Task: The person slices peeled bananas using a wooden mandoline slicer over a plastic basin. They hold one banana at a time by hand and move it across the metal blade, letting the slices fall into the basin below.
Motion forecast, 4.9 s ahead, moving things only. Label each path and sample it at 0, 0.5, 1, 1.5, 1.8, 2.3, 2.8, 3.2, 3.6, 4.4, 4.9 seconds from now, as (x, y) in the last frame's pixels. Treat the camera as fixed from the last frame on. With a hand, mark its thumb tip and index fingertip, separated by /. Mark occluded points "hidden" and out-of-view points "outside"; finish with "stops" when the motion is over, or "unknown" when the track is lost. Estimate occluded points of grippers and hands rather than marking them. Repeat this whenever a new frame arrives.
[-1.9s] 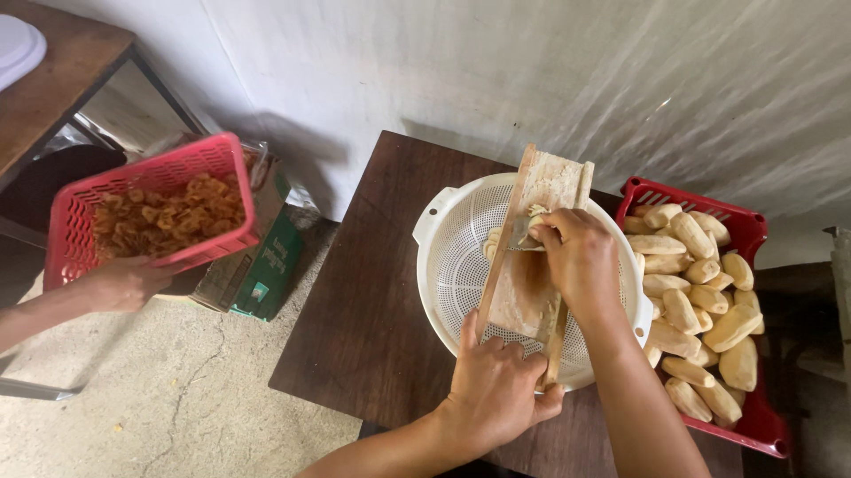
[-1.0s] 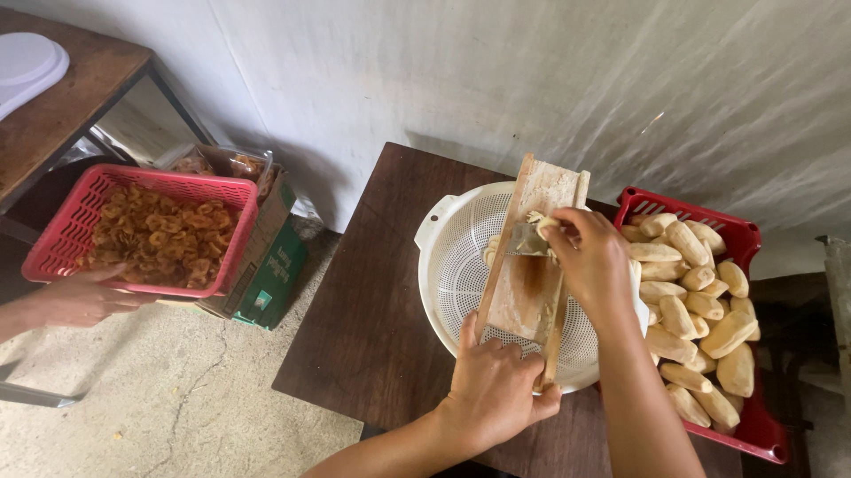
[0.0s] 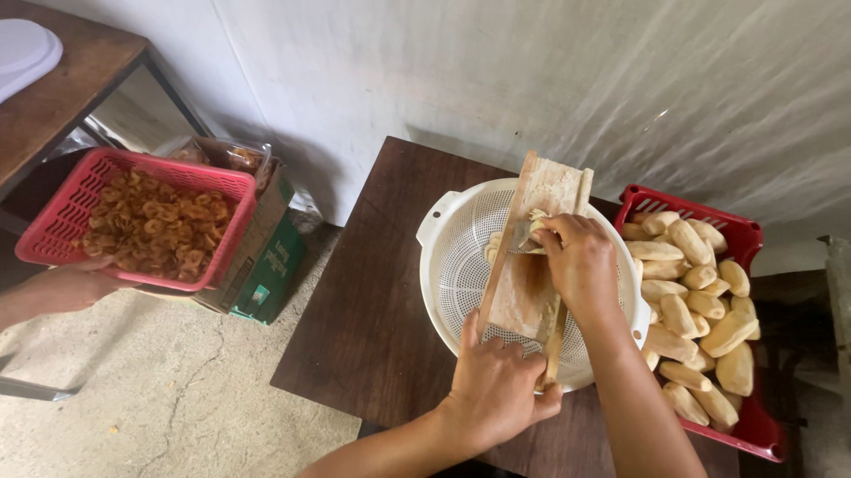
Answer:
peeled banana piece: (539, 228) (540, 266) (532, 235) (548, 247) (540, 260) (542, 230) (558, 248) (543, 252) (537, 249) (542, 252) (552, 237)
right hand: (537, 230)/(547, 222) (540, 270)/(548, 256) (535, 241)/(539, 230) (550, 253)/(558, 243) (543, 266)/(551, 258) (544, 230)/(550, 221) (560, 253)/(571, 231) (549, 259)/(553, 240) (540, 254)/(540, 239) (545, 259)/(552, 256) (555, 236)/(563, 232)

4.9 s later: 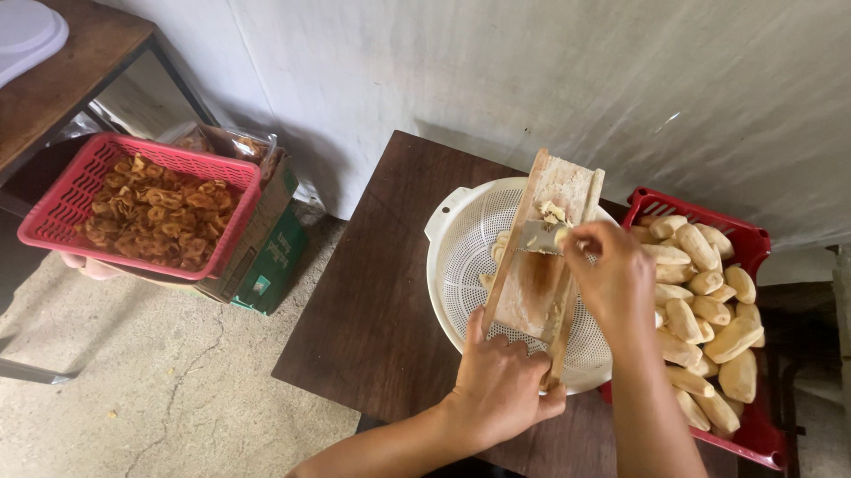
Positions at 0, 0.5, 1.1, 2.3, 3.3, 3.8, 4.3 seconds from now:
peeled banana piece: (562, 238) (545, 254) (538, 253) (539, 251) (544, 277) (539, 256) (541, 259)
left hand: (559, 387)/(531, 385) (559, 387)/(530, 381) (554, 394)/(525, 388) (554, 411)/(523, 388) (556, 415)/(524, 396) (551, 403)/(520, 395) (553, 406)/(525, 390)
right hand: (566, 237)/(574, 233) (550, 256)/(554, 249) (541, 255)/(547, 250) (538, 255)/(547, 244) (548, 285)/(559, 272) (540, 259)/(549, 257) (540, 268)/(545, 249)

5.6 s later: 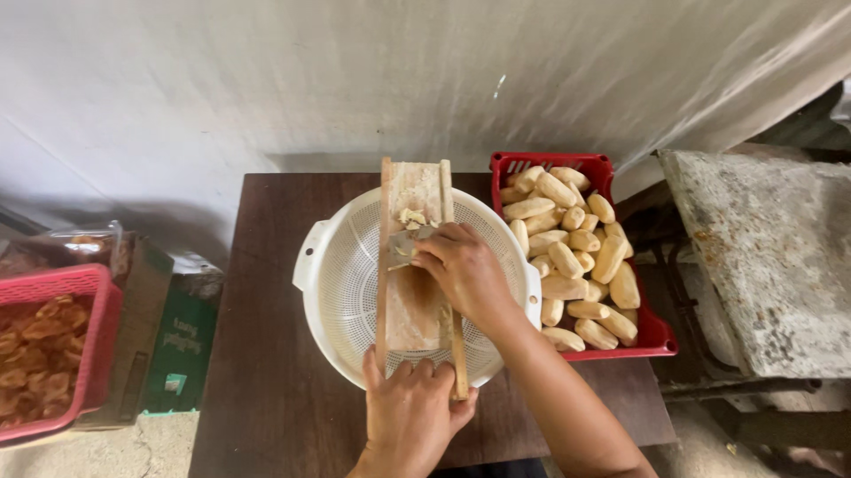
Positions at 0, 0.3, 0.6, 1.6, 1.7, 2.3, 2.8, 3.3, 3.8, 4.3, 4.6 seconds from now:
peeled banana piece: (415, 250) (420, 246) (422, 242) (435, 243) (430, 244) (430, 264) (460, 252) (484, 246) stops
right hand: (417, 259)/(419, 246) (415, 252)/(432, 249) (412, 247)/(434, 240) (449, 255)/(448, 232) (435, 256)/(432, 231) (435, 272)/(435, 257) (468, 263)/(473, 238) (485, 254)/(496, 232) (482, 258)/(491, 237) (486, 258)/(494, 239) (482, 252)/(491, 231)

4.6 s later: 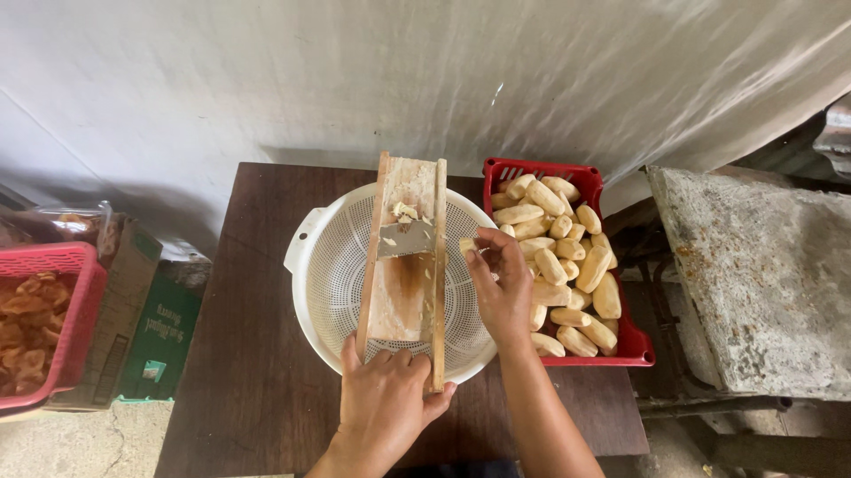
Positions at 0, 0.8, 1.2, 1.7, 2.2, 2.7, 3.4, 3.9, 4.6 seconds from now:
peeled banana piece: (467, 246) (454, 255) (414, 258) (412, 261) (408, 252) (406, 248) (406, 248) (401, 243) (403, 227)
right hand: (468, 252)/(478, 231) (463, 254)/(454, 242) (413, 267)/(417, 250) (424, 272)/(413, 251) (413, 261)/(411, 246) (403, 251)/(411, 244) (406, 252)/(408, 239) (401, 248)/(413, 241) (401, 232)/(411, 225)

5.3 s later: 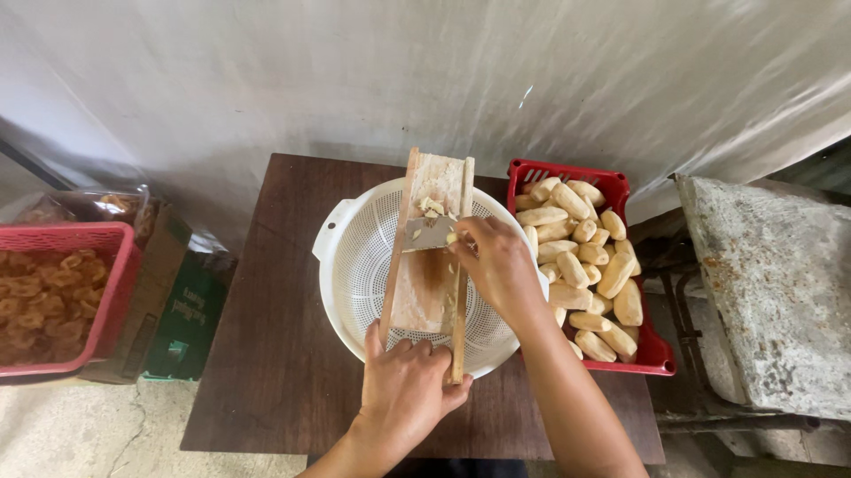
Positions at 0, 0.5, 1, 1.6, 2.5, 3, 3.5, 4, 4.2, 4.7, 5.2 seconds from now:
peeled banana piece: (452, 239) (436, 255) (429, 240) (431, 240) (431, 235) (444, 241) (428, 246) stops
right hand: (455, 245)/(460, 231) (442, 266)/(439, 248) (426, 241)/(436, 239) (431, 246)/(435, 237) (429, 236)/(442, 231) (446, 246)/(448, 235) (426, 252)/(438, 243) (425, 247)/(430, 235) (421, 246)/(436, 240) (419, 245)/(426, 235) (425, 250)/(427, 230)

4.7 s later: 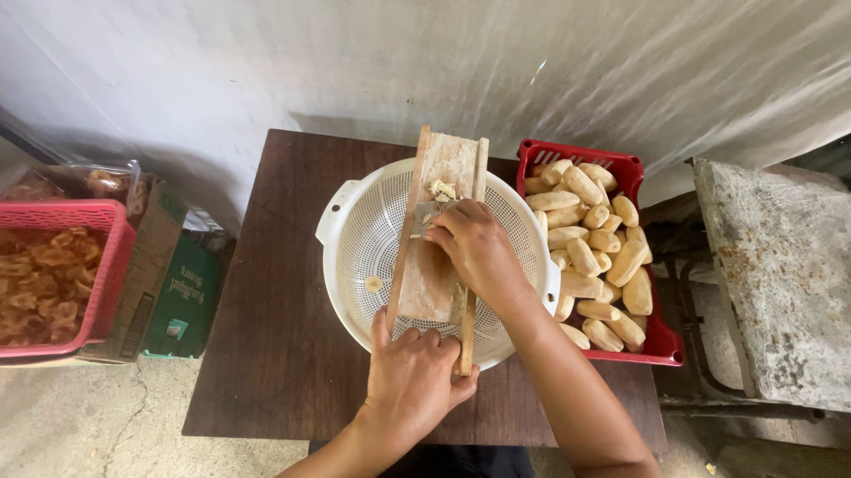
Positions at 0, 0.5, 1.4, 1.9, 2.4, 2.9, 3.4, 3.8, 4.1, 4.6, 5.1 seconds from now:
peeled banana piece: (431, 227) (436, 230) (436, 234) (445, 217) (453, 232) (440, 241) (442, 240) (442, 235) (440, 237) (436, 236) (434, 233)
right hand: (429, 235)/(437, 224) (436, 240)/(437, 220) (438, 245)/(430, 224) (441, 223)/(452, 215) (455, 238)/(455, 224) (443, 248)/(445, 237) (450, 248)/(447, 236) (443, 240)/(448, 235) (446, 239)/(443, 229) (438, 240)/(445, 231) (436, 239)/(437, 224)

